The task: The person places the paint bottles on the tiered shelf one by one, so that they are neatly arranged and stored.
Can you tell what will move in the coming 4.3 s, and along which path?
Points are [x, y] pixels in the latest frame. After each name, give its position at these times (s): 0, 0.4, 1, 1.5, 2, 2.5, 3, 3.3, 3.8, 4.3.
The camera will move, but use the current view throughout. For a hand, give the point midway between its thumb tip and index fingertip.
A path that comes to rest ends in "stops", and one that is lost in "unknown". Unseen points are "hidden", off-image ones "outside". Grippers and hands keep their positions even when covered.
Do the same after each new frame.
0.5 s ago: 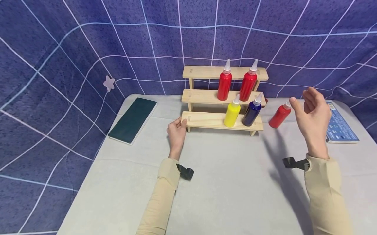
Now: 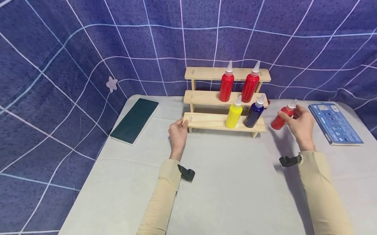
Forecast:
small red paint bottle with white nozzle: [283, 117] [283, 117] [288, 124] [283, 128] [257, 135] [233, 131] [218, 120] [213, 116] [210, 113] [210, 112]
right hand: [283, 108] [278, 114] [281, 120] [275, 127] [248, 133] [223, 132] [209, 119] [204, 114] [201, 110] [202, 107]

